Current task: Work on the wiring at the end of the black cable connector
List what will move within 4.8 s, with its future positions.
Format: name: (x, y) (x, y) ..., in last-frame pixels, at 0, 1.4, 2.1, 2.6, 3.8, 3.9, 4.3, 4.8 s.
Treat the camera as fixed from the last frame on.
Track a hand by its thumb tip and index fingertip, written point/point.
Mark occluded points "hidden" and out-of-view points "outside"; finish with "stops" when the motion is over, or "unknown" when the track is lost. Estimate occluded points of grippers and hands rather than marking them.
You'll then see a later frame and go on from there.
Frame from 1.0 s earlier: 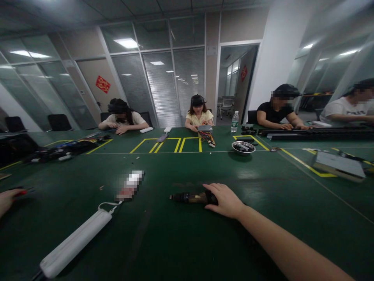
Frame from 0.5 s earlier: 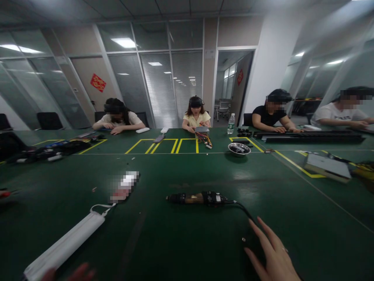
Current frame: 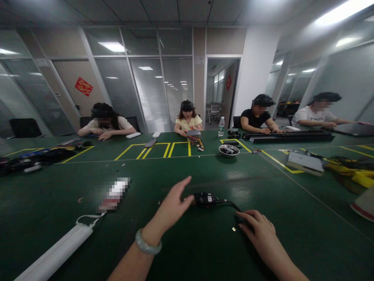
black cylindrical connector with short cable: (188, 201) (175, 209) (181, 201) stops
left hand: (193, 201)/(192, 186) (196, 207)/(200, 198) (204, 203)/(206, 200) (204, 203)/(206, 200) (205, 202)/(206, 199) stops
right hand: (243, 225)/(237, 214) (213, 209)/(210, 206) (216, 203)/(213, 204) (216, 197)/(212, 196) (216, 195)/(215, 197) (216, 201)/(216, 202) stops

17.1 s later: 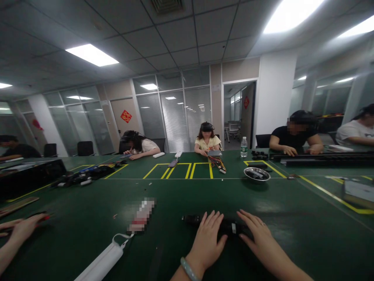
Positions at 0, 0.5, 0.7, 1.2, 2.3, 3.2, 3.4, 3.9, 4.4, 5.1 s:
black cylindrical connector with short cable: (213, 224) (211, 223) (211, 223) (211, 222) (212, 221) (214, 214) (216, 212) (214, 214) (212, 222) (210, 228)
left hand: (227, 236)/(224, 215) (231, 234)/(231, 218) (230, 237)/(231, 221) (228, 233)/(230, 218) (228, 228)/(229, 215) (233, 226)/(236, 211) (243, 230)/(245, 216) (243, 233)/(242, 224) (243, 239)/(241, 230) (244, 245)/(244, 232)
right hand: (246, 234)/(238, 214) (290, 262)/(277, 244) (289, 237)/(272, 224) (274, 231)/(265, 224) (273, 225)/(267, 227) (254, 234)/(251, 238) (260, 250)/(256, 250) (266, 226)/(266, 232) (266, 210)/(266, 216) (264, 213)/(260, 214)

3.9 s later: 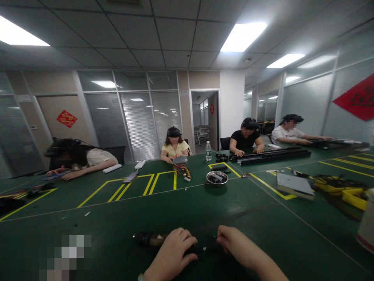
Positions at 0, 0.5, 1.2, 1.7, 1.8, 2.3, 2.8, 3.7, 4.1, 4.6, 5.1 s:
black cylindrical connector with short cable: (166, 241) (163, 254) (159, 265) (158, 256) (158, 257) (155, 270) (155, 268) stops
left hand: (197, 256)/(197, 244) (196, 266)/(196, 253) (196, 274)/(198, 256) (192, 252)/(193, 237) (190, 253)/(192, 239) (190, 270)/(193, 254) (187, 264)/(189, 256) (188, 260)/(190, 253) (187, 262)/(192, 258) stops
right hand: (220, 239)/(221, 245) (221, 219)/(221, 226) (218, 224)/(216, 225) (205, 247)/(203, 250) (204, 253)/(203, 255) (206, 265)/(205, 269) (202, 260)/(202, 265) (200, 255)/(194, 252) (201, 258)/(191, 251) (202, 256)/(192, 251) (198, 257)/(199, 266)

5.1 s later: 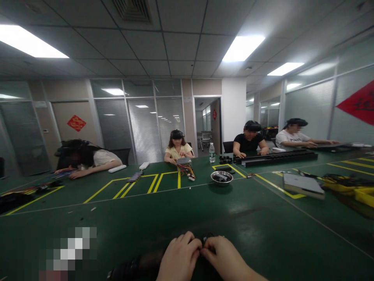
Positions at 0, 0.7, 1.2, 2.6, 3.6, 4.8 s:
right hand: (205, 250)/(206, 259) (207, 246)/(205, 252) stops

